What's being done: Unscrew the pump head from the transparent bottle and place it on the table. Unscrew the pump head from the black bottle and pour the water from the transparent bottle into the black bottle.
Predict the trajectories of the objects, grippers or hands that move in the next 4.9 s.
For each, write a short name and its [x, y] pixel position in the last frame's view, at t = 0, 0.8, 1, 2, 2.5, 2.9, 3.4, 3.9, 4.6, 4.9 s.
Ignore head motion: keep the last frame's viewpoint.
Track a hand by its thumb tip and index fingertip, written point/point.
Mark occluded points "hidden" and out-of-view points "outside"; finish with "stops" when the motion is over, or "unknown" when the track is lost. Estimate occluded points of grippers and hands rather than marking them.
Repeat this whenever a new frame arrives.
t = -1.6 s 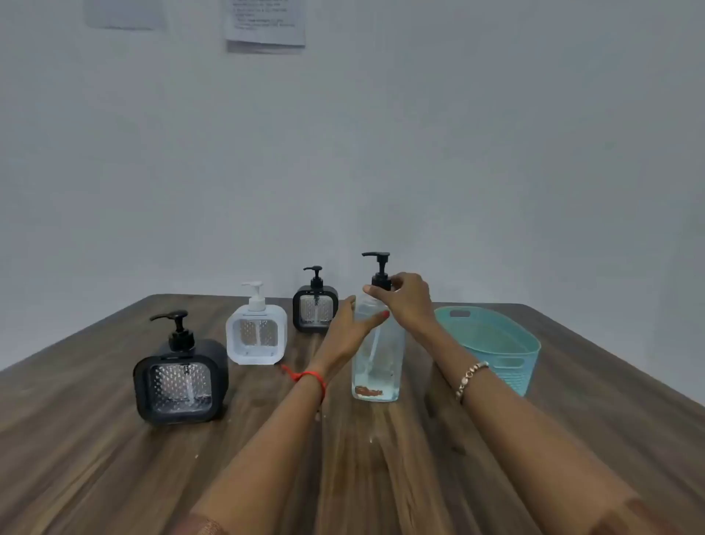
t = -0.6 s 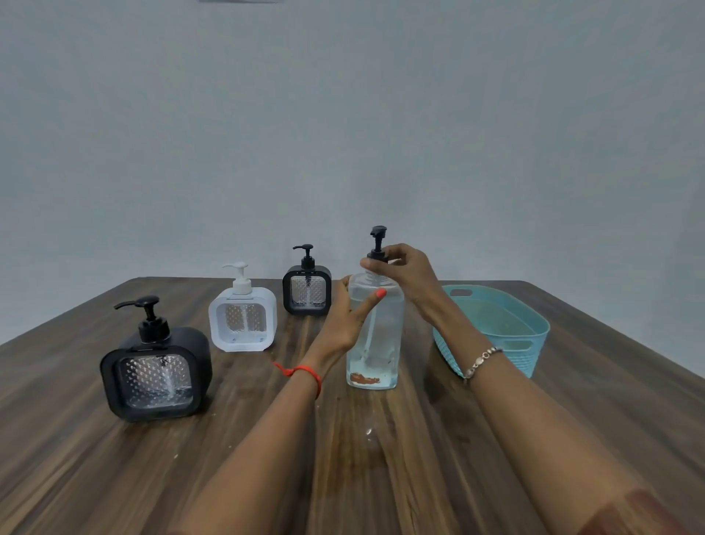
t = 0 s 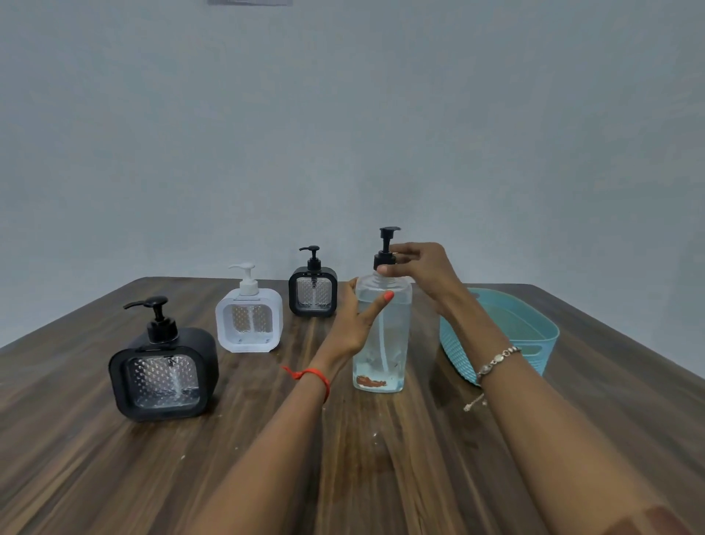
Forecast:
black pump head with long tube: [384, 259] [385, 257] [386, 257] [457, 147] [536, 109] [475, 283] [443, 397] [437, 397] stops
left hand: [391, 288]/[373, 277] [391, 290]/[375, 279] [390, 289]/[374, 279] [390, 290]/[376, 277] [391, 290]/[377, 277] [392, 292]/[377, 277] [391, 294]/[376, 277] [384, 298]/[370, 282] [127, 332]/[108, 323] [166, 360]/[132, 337]
right hand: [377, 271]/[384, 252] [370, 268]/[373, 262] [378, 266]/[385, 249] [442, 138]/[445, 152] [519, 95]/[509, 124] [451, 298]/[465, 270] [447, 399]/[425, 379] [440, 364]/[414, 348] [156, 329]/[186, 312] [139, 333]/[157, 339]

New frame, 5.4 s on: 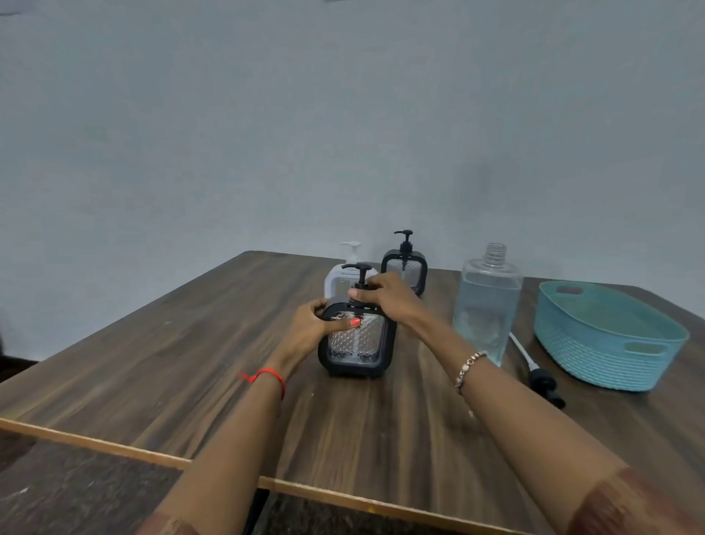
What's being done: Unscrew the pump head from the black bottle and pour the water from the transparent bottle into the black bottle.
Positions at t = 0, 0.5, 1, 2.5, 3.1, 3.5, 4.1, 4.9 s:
tall transparent bottle: [486, 309] [486, 309] [486, 309] [486, 309] [486, 309] [486, 309] [484, 315] [499, 293]
black square dispenser bottle: [357, 339] [420, 368] [409, 350] [399, 349] [385, 335] [391, 331] [413, 310] [418, 290]
black pump head with short tube: [361, 289] [429, 308] [417, 297] [432, 255] [458, 371] [447, 389] [404, 382] [404, 382]
left hand: [357, 325]/[348, 308] [414, 349]/[419, 324] [407, 335]/[400, 312] [395, 328]/[386, 307] [379, 311]/[364, 301] [386, 307]/[368, 297] [412, 296]/[395, 284] [428, 281]/[398, 270]
right hand: [348, 292]/[357, 304] [422, 322]/[401, 313] [414, 308]/[413, 293] [413, 257]/[415, 250] [448, 371]/[429, 355] [452, 391]/[422, 363] [474, 305]/[502, 279] [471, 292]/[496, 245]

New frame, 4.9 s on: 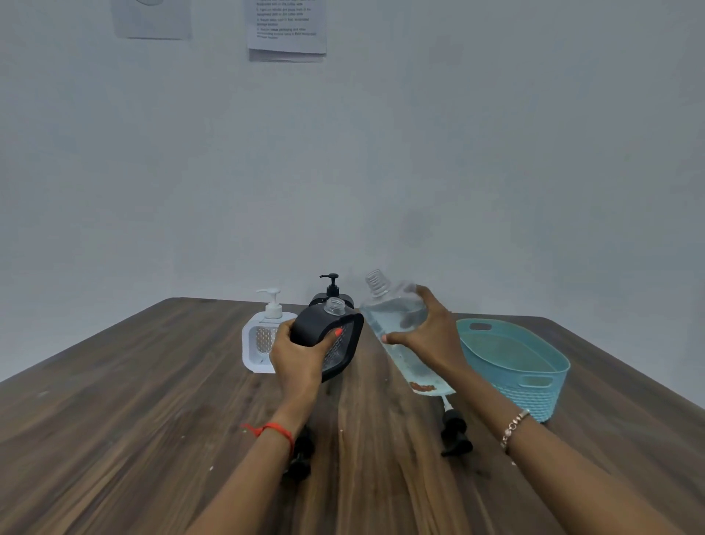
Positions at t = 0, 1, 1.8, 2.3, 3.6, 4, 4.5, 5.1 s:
tall transparent bottle: [407, 338] [430, 356] [443, 359] [438, 360] [433, 363] [437, 365] [446, 368] [447, 369]
black square dispenser bottle: [328, 340] [348, 347] [358, 362] [354, 366] [349, 372] [351, 376] [359, 379] [359, 381]
left hand: [339, 329]/[310, 319] [370, 343]/[334, 335] [379, 356]/[340, 345] [376, 360]/[337, 349] [369, 362]/[332, 356] [371, 365]/[334, 359] stops
right hand: [380, 338]/[402, 291] [413, 358]/[415, 302] [429, 366]/[418, 306] [426, 369]/[413, 307] [419, 372]/[407, 309] [421, 376]/[409, 312] [427, 377]/[417, 315] [428, 377]/[416, 315]

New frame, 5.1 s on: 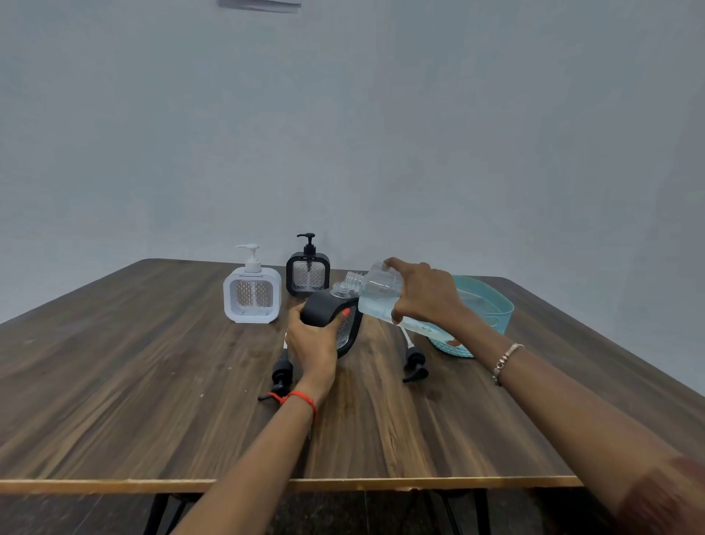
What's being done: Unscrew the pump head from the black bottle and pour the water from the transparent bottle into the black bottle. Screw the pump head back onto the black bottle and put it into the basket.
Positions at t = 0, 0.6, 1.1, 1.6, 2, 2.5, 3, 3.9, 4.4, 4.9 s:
tall transparent bottle: [408, 307] [407, 306] [407, 304] [408, 304] [408, 305] [404, 312] [389, 297] [371, 317] stops
black square dispenser bottle: [333, 321] [331, 321] [330, 322] [331, 323] [329, 325] [328, 322] [317, 313] [282, 311] [272, 314] [296, 307]
black pump head with short tube: [282, 373] [282, 373] [282, 373] [282, 373] [282, 373] [282, 373] [282, 373] [282, 373] [281, 380] [330, 191]
left hand: [348, 308]/[313, 303] [347, 310]/[312, 303] [344, 310]/[311, 305] [345, 311]/[310, 305] [344, 312]/[309, 306] [344, 312]/[310, 304] [324, 295]/[301, 290] [276, 296]/[262, 283] [268, 298]/[254, 287] [289, 291]/[277, 277]
right hand: [392, 316]/[383, 264] [391, 317]/[383, 265] [391, 316]/[381, 264] [391, 316]/[381, 265] [389, 318]/[380, 266] [386, 321]/[382, 269] [369, 297]/[381, 257] [379, 261]/[402, 240] [288, 364]/[267, 361] [316, 210]/[319, 198]

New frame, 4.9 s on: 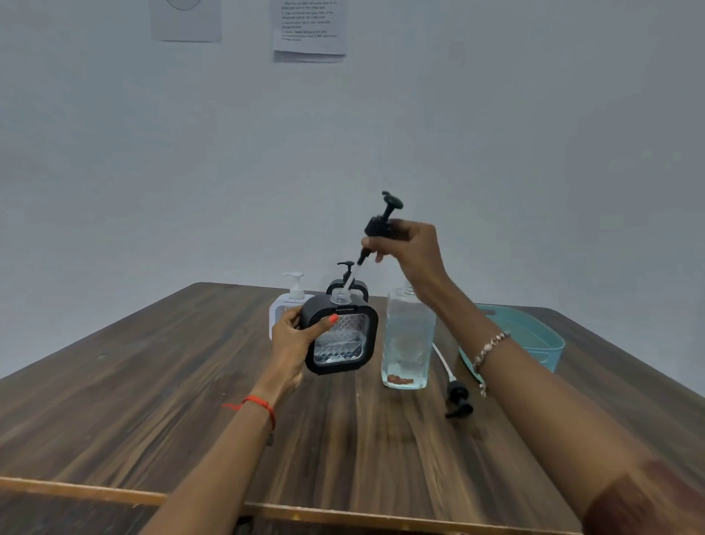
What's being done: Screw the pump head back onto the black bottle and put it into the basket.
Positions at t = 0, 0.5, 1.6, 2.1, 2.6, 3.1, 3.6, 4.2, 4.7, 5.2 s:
black square dispenser bottle: [340, 335] [359, 337] [373, 349] [375, 351] [373, 356] [380, 356] [397, 365] [498, 328] [532, 310] [522, 340]
black pump head with short tube: [378, 227] [365, 269] [373, 291] [379, 294] [374, 299] [382, 300] [402, 308] [494, 279] [529, 273] [522, 320]
left hand: [334, 320]/[323, 306] [352, 318]/[342, 301] [364, 327]/[357, 311] [368, 329]/[358, 313] [365, 332]/[357, 317] [375, 332]/[364, 318] [392, 342]/[381, 326] [491, 305]/[474, 294] [518, 294]/[512, 283] [507, 335]/[499, 338]
right hand: [363, 244]/[366, 233] [349, 282]/[357, 274] [370, 302]/[370, 278] [360, 301]/[383, 304] [361, 305]/[359, 299] [359, 306]/[377, 297] [375, 304]/[396, 309] [510, 322]/[509, 289] [545, 311]/[540, 282] [536, 345]/[532, 330]

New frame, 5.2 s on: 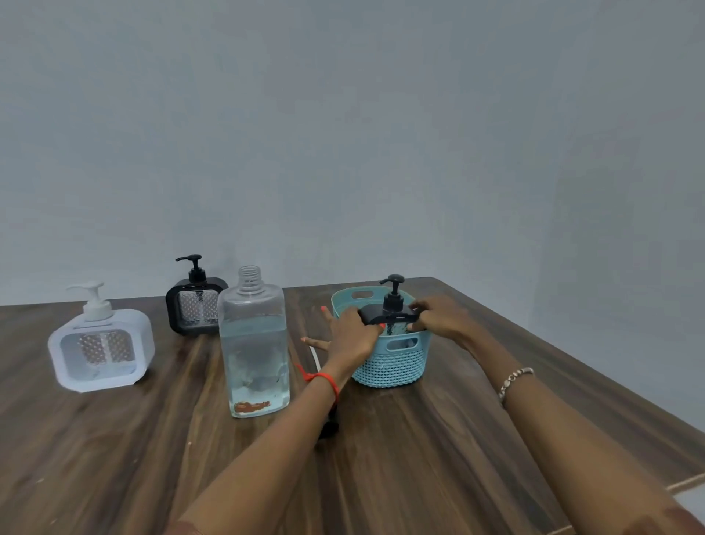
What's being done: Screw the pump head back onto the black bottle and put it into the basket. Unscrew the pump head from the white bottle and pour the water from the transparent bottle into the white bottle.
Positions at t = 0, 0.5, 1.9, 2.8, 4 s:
white square dispenser bottle: [102, 350] [102, 350] [104, 348] [132, 349] [134, 396]
white pump head: [97, 308] [97, 308] [94, 307] [127, 301] [123, 327]
left hand: [379, 321]/[372, 325] [385, 321]/[375, 325] [85, 351]/[85, 340] [101, 340]/[101, 325] [77, 400]/[98, 366]
right hand: [408, 327]/[405, 309] [409, 325]/[409, 311] [110, 360]/[140, 327] [127, 329]/[128, 310] [88, 354]/[110, 325]

